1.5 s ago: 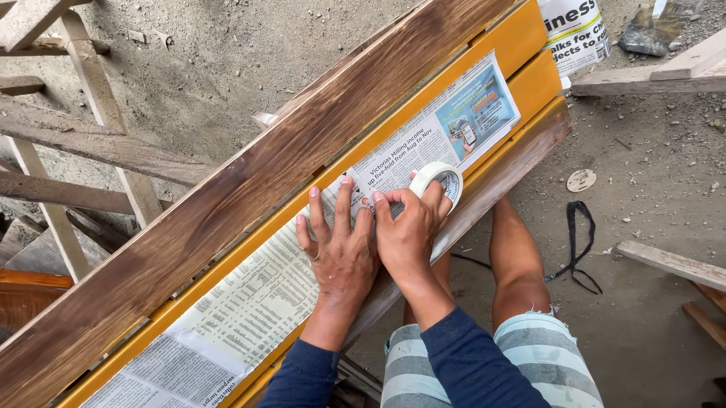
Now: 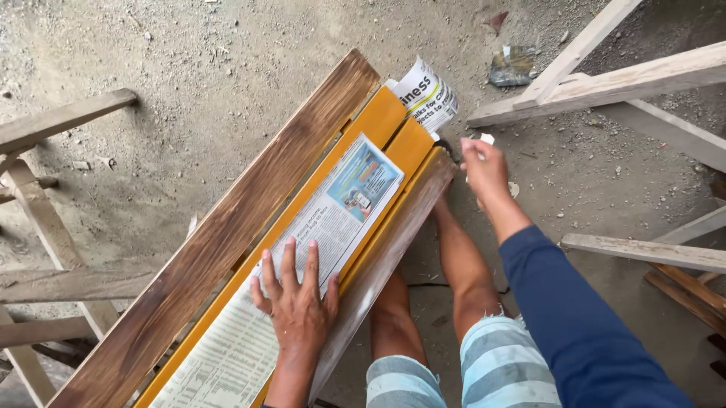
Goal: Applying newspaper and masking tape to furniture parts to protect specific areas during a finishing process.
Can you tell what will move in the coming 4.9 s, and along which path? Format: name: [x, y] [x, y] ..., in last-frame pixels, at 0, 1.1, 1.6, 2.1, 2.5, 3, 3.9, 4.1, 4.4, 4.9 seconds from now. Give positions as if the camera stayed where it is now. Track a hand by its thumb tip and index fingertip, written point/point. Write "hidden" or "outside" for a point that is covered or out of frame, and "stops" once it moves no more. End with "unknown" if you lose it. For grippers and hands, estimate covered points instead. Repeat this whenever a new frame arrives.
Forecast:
white masking tape roll: [484, 145] [444, 91] [437, 90] [435, 90] [437, 95] [439, 97] [477, 81] [462, 56] [440, 36] [433, 31]
small newspaper piece with bold headline: [427, 97] [409, 93] [400, 87] [397, 86] [405, 77] [428, 44] [445, 12] stops
newspaper strip with blue advert: [338, 213] [338, 213] [338, 213] [323, 166] [361, 167] [338, 132] [352, 98] stops
left hand: [334, 275]/[312, 245] [391, 75]/[372, 48] [377, 130]/[357, 104] [330, 125]/[329, 108] [360, 130]/[355, 128] [379, 111]/[389, 84] [403, 132]/[415, 103] [404, 131]/[418, 101] [413, 118]/[425, 83] [414, 116]/[434, 85]
right hand: [463, 147]/[458, 144] [428, 143]/[415, 106] [421, 136]/[409, 111] [420, 137]/[407, 108] [417, 145]/[408, 111] [425, 144]/[410, 114] [470, 90]/[458, 75] [446, 71]/[436, 64] [417, 44]/[412, 50] [413, 40]/[415, 48]

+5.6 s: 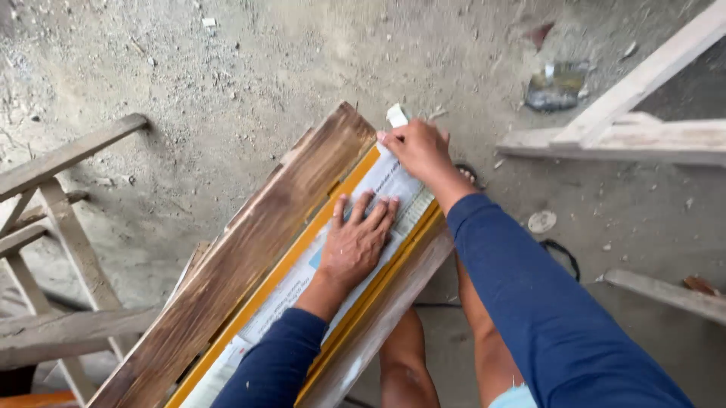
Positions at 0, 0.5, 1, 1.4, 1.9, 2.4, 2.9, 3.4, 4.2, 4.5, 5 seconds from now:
white masking tape roll: [398, 119] [436, 161] [427, 156] [423, 159] [430, 160] [444, 174] [453, 172] [447, 190] [452, 395] [387, 387] [394, 350]
left hand: [381, 231]/[389, 198] [369, 229]/[385, 197] [391, 230]/[403, 184] [389, 231]/[399, 189] [389, 239]/[402, 189] [383, 236]/[405, 196] [386, 230]/[402, 201] [384, 227]/[399, 204] [431, 402]/[427, 368] [368, 388]/[362, 387] [332, 315]/[332, 324]
right hand: [372, 135]/[383, 141] [406, 193]/[411, 176] [407, 174]/[407, 175] [407, 173]/[406, 177] [411, 183]/[411, 178] [422, 199]/[414, 183] [432, 203]/[417, 176] [434, 220]/[416, 192] outside/[439, 386] [396, 390]/[376, 338] [376, 359]/[369, 342]

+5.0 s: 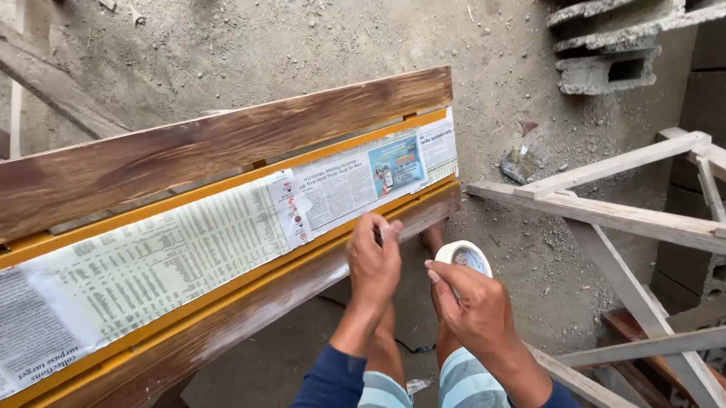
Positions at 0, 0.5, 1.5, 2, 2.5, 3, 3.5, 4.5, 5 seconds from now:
white masking tape roll: [463, 265] [456, 208] [441, 155] [450, 156] [451, 156] [447, 156] stops
left hand: [403, 227]/[391, 238] [441, 225]/[441, 217] [400, 184]/[402, 165] [403, 194]/[398, 163] [401, 190]/[399, 164] [402, 188]/[399, 161] [412, 189]/[402, 164] [401, 175]/[404, 161] [400, 178]/[406, 152]
right hand: [433, 275]/[431, 259] [441, 226]/[442, 226] [407, 159]/[412, 162] [422, 156]/[426, 162] [421, 156]/[426, 161] [416, 155]/[421, 161] [409, 158]/[415, 163] [408, 157]/[413, 162] [407, 164]/[417, 165]

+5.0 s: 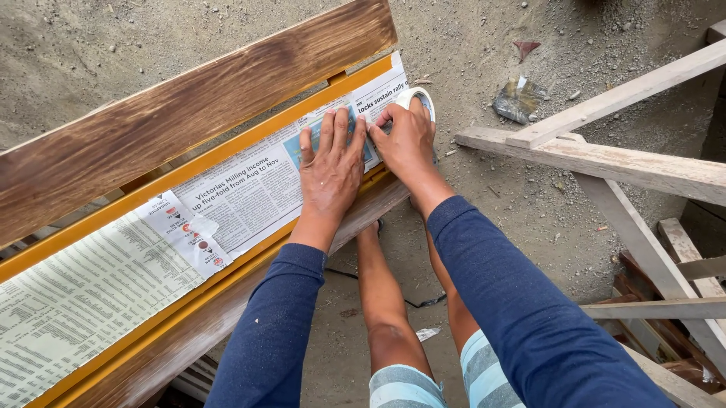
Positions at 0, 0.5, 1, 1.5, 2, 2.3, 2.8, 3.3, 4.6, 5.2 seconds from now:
white masking tape roll: [415, 107] [454, 146] [512, 232] outside outside outside outside outside outside outside
left hand: [356, 149]/[358, 115] [370, 141]/[356, 115] [366, 141]/[361, 114] outside outside outside outside outside outside outside
right hand: [370, 126]/[382, 126] [419, 162]/[428, 162] [481, 244]/[485, 240] outside outside outside outside outside outside outside

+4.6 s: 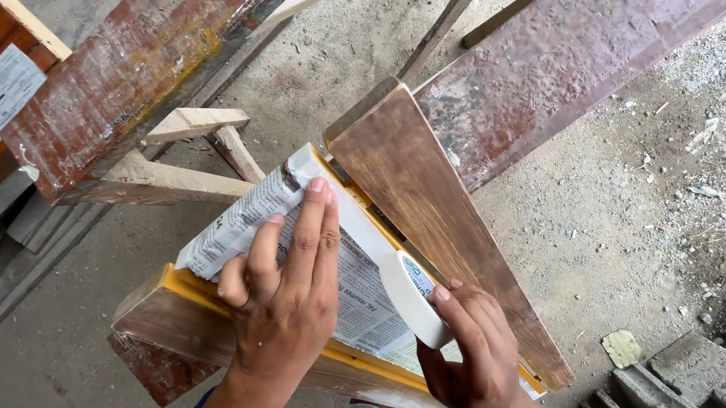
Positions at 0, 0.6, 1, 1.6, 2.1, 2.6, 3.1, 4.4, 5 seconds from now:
white masking tape roll: [416, 297] [456, 309] [447, 299] [449, 296] [451, 295] [443, 286] [477, 333] [490, 352] [500, 337]
left hand: [317, 243]/[318, 196] [356, 228]/[323, 181] [375, 224]/[322, 180] [379, 230]/[318, 180] [395, 242]/[310, 177] [401, 241]/[309, 175] [405, 250]/[309, 176] [447, 276]/[367, 217] [445, 292]/[361, 225]
right hand: [419, 323]/[439, 288] [440, 346]/[418, 283] [434, 329]/[408, 269] [438, 325]/[415, 267] [435, 326]/[406, 256] [430, 322]/[409, 258] [469, 370]/[443, 311] [484, 397]/[468, 341] [490, 368]/[472, 308]

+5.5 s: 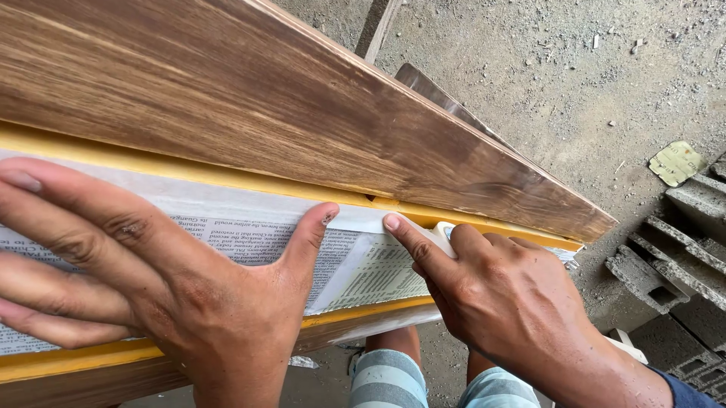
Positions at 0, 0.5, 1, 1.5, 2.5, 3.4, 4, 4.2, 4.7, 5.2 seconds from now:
white masking tape roll: [444, 238] [445, 259] [460, 302] [451, 228] [449, 214] hidden hidden hidden [544, 278] [500, 274]
left hand: [327, 219]/[53, 179] [392, 245]/[365, 200] [342, 243]/[296, 171] [337, 237]/[284, 183] [389, 227]/[387, 189] [411, 233]/[410, 189] [410, 227]/[412, 184] [418, 222]/[423, 180] [409, 246]/[409, 196] [427, 252]/[430, 202]
right hand: [438, 282]/[393, 212] [443, 296]/[437, 211] [454, 334]/[423, 286] [447, 266]/[411, 213] [438, 245]/[408, 196] [477, 241]/[451, 196] [473, 231]/[446, 190] [469, 231]/[442, 186] [503, 277]/[520, 226] [477, 265]/[503, 257]

